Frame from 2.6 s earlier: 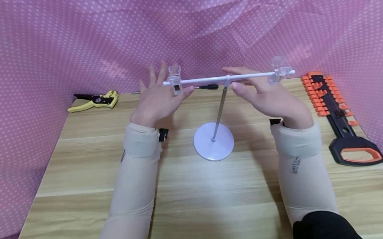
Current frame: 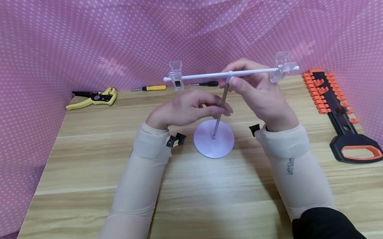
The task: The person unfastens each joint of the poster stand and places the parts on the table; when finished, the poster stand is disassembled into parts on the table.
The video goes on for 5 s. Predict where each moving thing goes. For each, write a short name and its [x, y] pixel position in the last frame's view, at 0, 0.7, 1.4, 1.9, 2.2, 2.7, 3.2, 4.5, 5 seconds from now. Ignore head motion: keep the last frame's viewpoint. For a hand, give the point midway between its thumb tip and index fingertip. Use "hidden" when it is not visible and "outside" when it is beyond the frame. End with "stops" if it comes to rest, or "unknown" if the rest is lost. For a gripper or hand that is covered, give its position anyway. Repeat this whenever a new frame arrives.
white crossbar with clear clips: [230, 74] [231, 75] [240, 68] [261, 55] [262, 55] [263, 54] [259, 54] [251, 63] [250, 65]
right hand: [223, 81] [223, 84] [232, 77] [252, 66] [252, 65] [252, 66] [249, 65] [246, 68] [247, 69]

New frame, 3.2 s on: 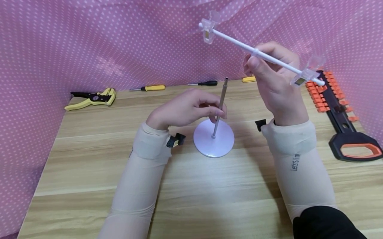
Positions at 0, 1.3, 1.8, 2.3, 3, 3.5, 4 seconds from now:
white crossbar with clear clips: [256, 52] [248, 61] [247, 63] [245, 68] [244, 74] [243, 76] [243, 79]
right hand: [245, 63] [243, 66] [244, 67] [243, 70] [243, 76] [243, 78] [242, 80]

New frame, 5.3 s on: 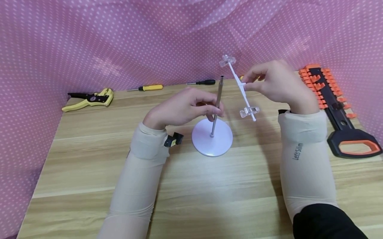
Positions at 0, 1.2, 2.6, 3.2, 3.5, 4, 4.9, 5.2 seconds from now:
white crossbar with clear clips: [241, 86] [240, 96] [240, 99] [238, 101] [238, 102] [237, 104] stops
right hand: [239, 85] [240, 96] [241, 98] [240, 99] [239, 101] [238, 103] stops

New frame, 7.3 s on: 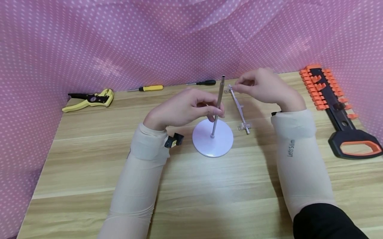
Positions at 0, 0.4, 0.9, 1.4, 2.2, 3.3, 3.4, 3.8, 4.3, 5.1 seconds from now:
left hand: [218, 114] [218, 115] [218, 115] [219, 114] [218, 117] [213, 126] [212, 127] [209, 133] stops
right hand: [231, 91] [226, 86] [227, 85] [222, 93] [221, 97] [221, 98] stops

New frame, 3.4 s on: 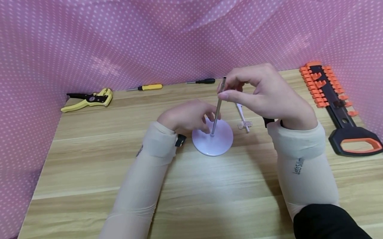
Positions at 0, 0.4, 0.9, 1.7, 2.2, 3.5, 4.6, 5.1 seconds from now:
thin metal pole: [218, 105] [219, 105] [219, 105] [218, 107] [219, 107] [244, 93] [242, 88] [241, 100]
left hand: [211, 126] [209, 132] [209, 133] [210, 135] [210, 136] stops
right hand: [220, 97] [220, 97] [220, 98] [220, 99] [221, 97] [253, 73] [240, 66] [231, 72]

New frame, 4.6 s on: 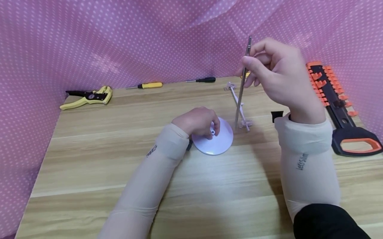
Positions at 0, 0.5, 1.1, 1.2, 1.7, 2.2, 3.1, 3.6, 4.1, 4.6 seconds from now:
thin metal pole: [242, 86] [241, 99] [238, 101] [237, 104] [235, 107] [234, 112] [233, 119] [234, 122] stops
right hand: [241, 63] [231, 70] [227, 73] [226, 75] [223, 80] [221, 86] [217, 95] [217, 100] [219, 104] [219, 104]

